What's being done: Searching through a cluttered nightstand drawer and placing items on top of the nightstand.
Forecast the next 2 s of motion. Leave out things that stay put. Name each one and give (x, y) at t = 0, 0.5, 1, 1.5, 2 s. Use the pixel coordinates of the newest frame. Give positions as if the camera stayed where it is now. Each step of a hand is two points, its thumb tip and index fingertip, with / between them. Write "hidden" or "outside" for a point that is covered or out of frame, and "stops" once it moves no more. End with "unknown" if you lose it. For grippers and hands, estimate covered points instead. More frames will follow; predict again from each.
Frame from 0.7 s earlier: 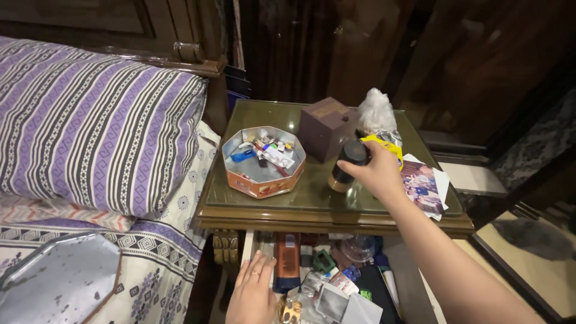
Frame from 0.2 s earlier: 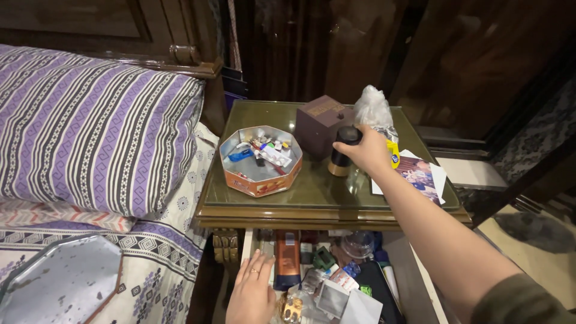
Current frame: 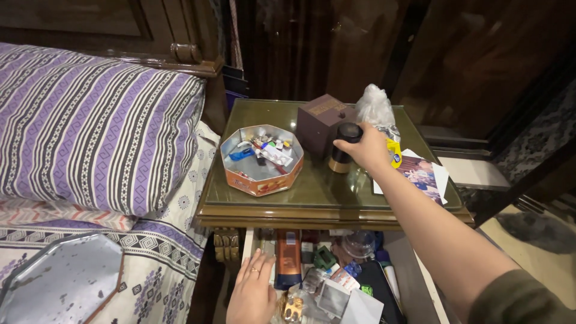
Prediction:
right hand: (337, 143)/(353, 131) (342, 158)/(359, 145) (344, 193)/(348, 181) (321, 280)/(323, 275) outside/(320, 316)

